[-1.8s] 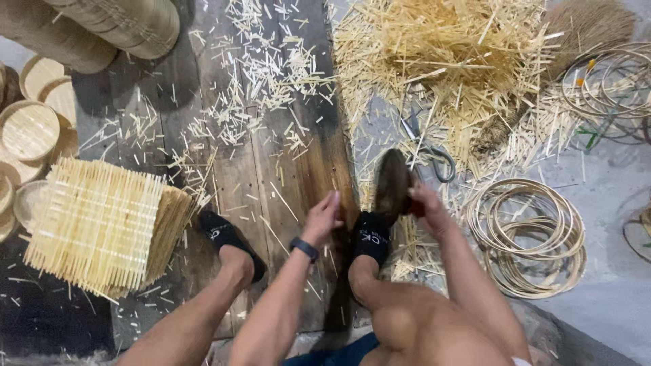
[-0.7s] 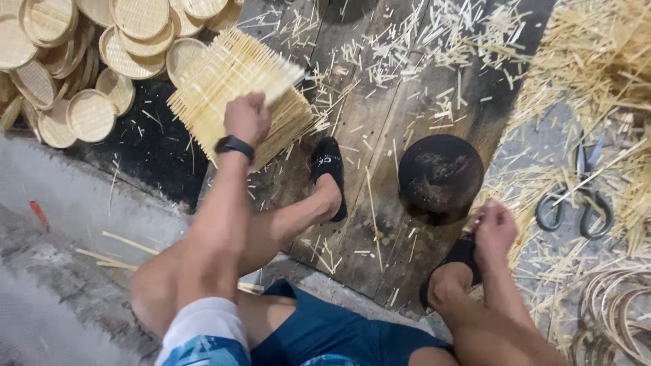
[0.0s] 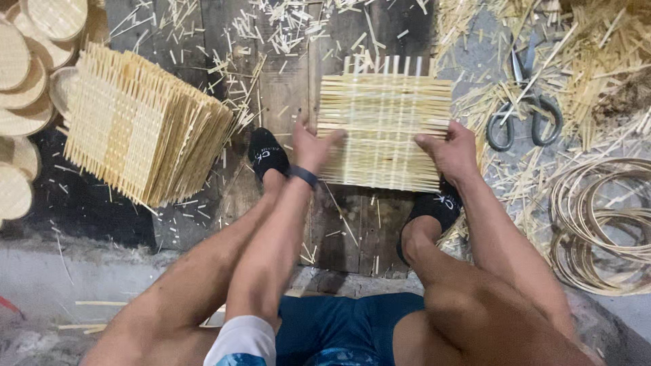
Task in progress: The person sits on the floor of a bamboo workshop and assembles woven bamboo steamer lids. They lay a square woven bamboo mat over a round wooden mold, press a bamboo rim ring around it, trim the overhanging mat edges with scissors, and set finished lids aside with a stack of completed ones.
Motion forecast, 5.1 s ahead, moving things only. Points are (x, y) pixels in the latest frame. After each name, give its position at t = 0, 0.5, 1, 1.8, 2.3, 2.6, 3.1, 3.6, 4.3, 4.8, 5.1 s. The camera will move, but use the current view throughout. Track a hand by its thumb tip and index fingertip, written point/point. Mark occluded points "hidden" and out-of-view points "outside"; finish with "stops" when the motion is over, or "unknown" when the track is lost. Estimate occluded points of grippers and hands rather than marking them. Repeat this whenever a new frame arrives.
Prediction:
bamboo rim ring: hidden hidden (636, 216) (481, 260) (437, 249) (404, 138) (400, 174) (396, 173) (378, 133) (378, 137) (377, 140)
left hand: (342, 134)/(315, 115) (326, 138)/(321, 127) (282, 122)/(251, 106) (429, 143)/(446, 172) (369, 112)/(373, 174) (317, 91)/(368, 90) (360, 100)/(356, 126) (353, 98)/(332, 127) (319, 115)/(325, 117) (338, 131)/(334, 124) (339, 130)/(333, 124)
right hand: (417, 139)/(422, 124) (435, 141)/(461, 125) (582, 237)/(585, 238) (437, 206)/(450, 186) (396, 184)/(391, 173) (477, 99)/(474, 88) (472, 108)/(462, 141) (453, 110)/(462, 143) (440, 128)/(440, 122) (423, 132)/(430, 126) (424, 132)/(427, 127)

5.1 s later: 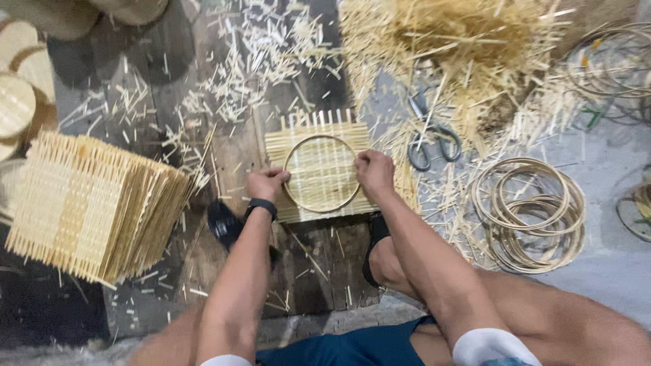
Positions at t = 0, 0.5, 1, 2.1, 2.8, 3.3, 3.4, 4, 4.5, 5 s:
dark round wooden mold: hidden hidden hidden hidden hidden (330, 182) (333, 180) (336, 168) stops
woven bamboo mat: (320, 171) (320, 171) (320, 171) (326, 166) (324, 159) (335, 188) (338, 183) (339, 167) (338, 164) (344, 167)
bamboo rim ring: (321, 174) (319, 179) (319, 181) (327, 172) (327, 161) hidden hidden hidden hidden hidden
large metal scissors: (429, 132) (429, 132) (429, 132) (429, 132) (429, 132) (433, 133) (431, 133) (428, 188) (391, 172) (383, 159)
left hand: (288, 171)/(282, 168) (285, 173)/(281, 171) (283, 173)/(279, 172) (316, 128)/(317, 130) (333, 146)/(318, 134) (315, 224)/(319, 203) (325, 198)/(311, 172) (351, 184)/(338, 144) (353, 185)/(331, 147) (348, 192)/(342, 148)
right hand: (357, 160)/(359, 156) (352, 162)/(356, 158) (350, 166)/(354, 160) (325, 127)/(336, 125) (433, 144)/(446, 141) (427, 163)/(454, 144) (425, 157)/(449, 142) (414, 191)/(427, 194) (398, 185)/(410, 180) (393, 170)/(402, 152)

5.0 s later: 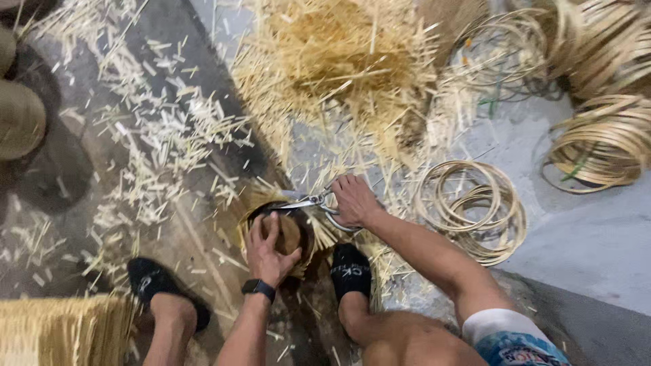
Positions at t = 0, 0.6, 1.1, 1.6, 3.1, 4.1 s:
left hand: (297, 250)/(275, 211) (297, 245)/(270, 212) (302, 241)/(261, 215) (302, 255)/(276, 215) (303, 244)/(264, 214) (293, 267)/(307, 225)
right hand: (334, 209)/(337, 188) (329, 196)/(335, 184) (328, 198)/(336, 180) (325, 206)/(334, 183) (335, 193)/(341, 183) (324, 205)/(339, 184)

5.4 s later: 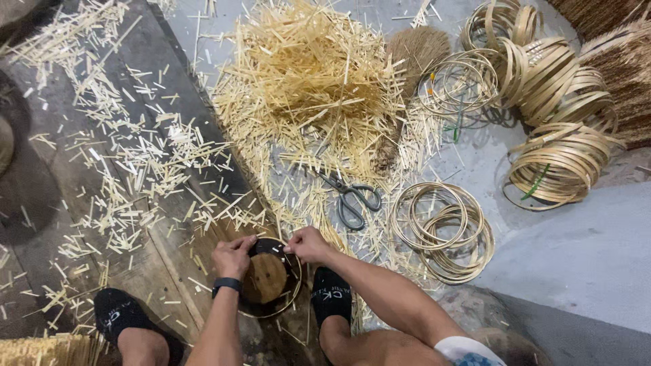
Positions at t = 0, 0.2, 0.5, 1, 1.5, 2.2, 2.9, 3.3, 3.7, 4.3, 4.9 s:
dark round wooden mold: (267, 277) (263, 275) (265, 273) (264, 257) (260, 257) (288, 251) (334, 213) (335, 212) (325, 207) (244, 240) (244, 240)
woven bamboo mat: (267, 279) (263, 278) (265, 276) (262, 261) (258, 261) (246, 257) (216, 253) (65, 198) (64, 205) stops
bamboo rim ring: (267, 279) (263, 278) (265, 276) (262, 261) (258, 261) (246, 257) (216, 253) (65, 198) (64, 205) stops
left hand: (252, 236)/(244, 236) (230, 257)/(221, 257) (234, 270)/(228, 271) (254, 283)/(257, 281) (257, 284)/(257, 278) (218, 260)/(224, 258) (257, 273)/(252, 258) (105, 218)/(109, 210) (125, 211)/(110, 199) (58, 314)/(35, 300) outside
right hand: (281, 248)/(287, 250) (288, 260)/(291, 259) (290, 253)/(292, 256) (293, 256)/(298, 263) (285, 259)/(291, 267) (300, 242)/(292, 227) (326, 224)/(339, 188) (329, 225)/(341, 186) (320, 213)/(337, 181) (281, 231)/(282, 238) (285, 241)/(283, 246)

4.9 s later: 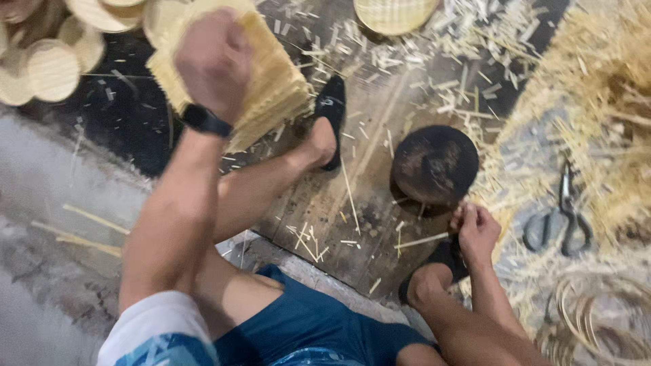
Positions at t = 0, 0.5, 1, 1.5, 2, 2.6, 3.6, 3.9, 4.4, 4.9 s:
woven bamboo mat: (219, 71) (441, 169) (429, 174) (434, 176) stops
bamboo rim ring: hidden hidden hidden (609, 352) outside (495, 239) (488, 154) (464, 193) (450, 198) (449, 165)
left hand: (235, 42)/(237, 36) (403, 186)/(398, 162) (380, 167)/(378, 161) (347, 132)/(331, 110) (490, 192)/(491, 177) (477, 179)/(487, 184) (420, 102)/(448, 112) (446, 120)/(436, 142) (447, 131)/(431, 151) (405, 121)/(407, 130)
right hand: (471, 204)/(459, 204) (464, 193)/(467, 191) (454, 200)/(463, 198) (556, 335)/(558, 338) outside (535, 207)/(535, 184) (598, 158)/(563, 157) (557, 165)/(532, 186) (535, 166)/(530, 198) (502, 182)/(509, 173)

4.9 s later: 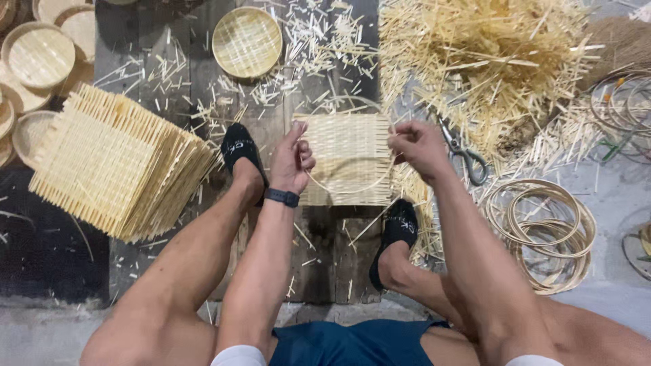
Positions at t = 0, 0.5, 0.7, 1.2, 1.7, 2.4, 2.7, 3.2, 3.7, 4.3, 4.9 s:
woven bamboo mat: (342, 160) (342, 160) (342, 160) (342, 160) (342, 160) (342, 160) (348, 148) (347, 157) (347, 163) (344, 161) (351, 171)
bamboo rim ring: (348, 145) (343, 160) (341, 160) (341, 161) (342, 163) (342, 166) (350, 160) (348, 165) (347, 169) (343, 165) hidden
left hand: (297, 127)/(303, 134) (307, 158)/(304, 154) (307, 159)/(303, 154) (306, 158)/(302, 153) (306, 158)/(303, 156) (307, 159)/(302, 151) (340, 130)/(341, 125) (337, 128)/(342, 128) (342, 127)/(341, 130) (345, 127)/(339, 122) (337, 207)/(347, 195)
right hand: (390, 140)/(392, 131) (376, 154)/(381, 149) (377, 155)/(381, 151) (374, 155)/(379, 153) (375, 161)/(380, 157) (366, 164)/(381, 153) (327, 207)/(325, 170) (343, 135)/(343, 117) (349, 129)/(352, 134) (359, 119)/(360, 134) (457, 172)/(466, 168)

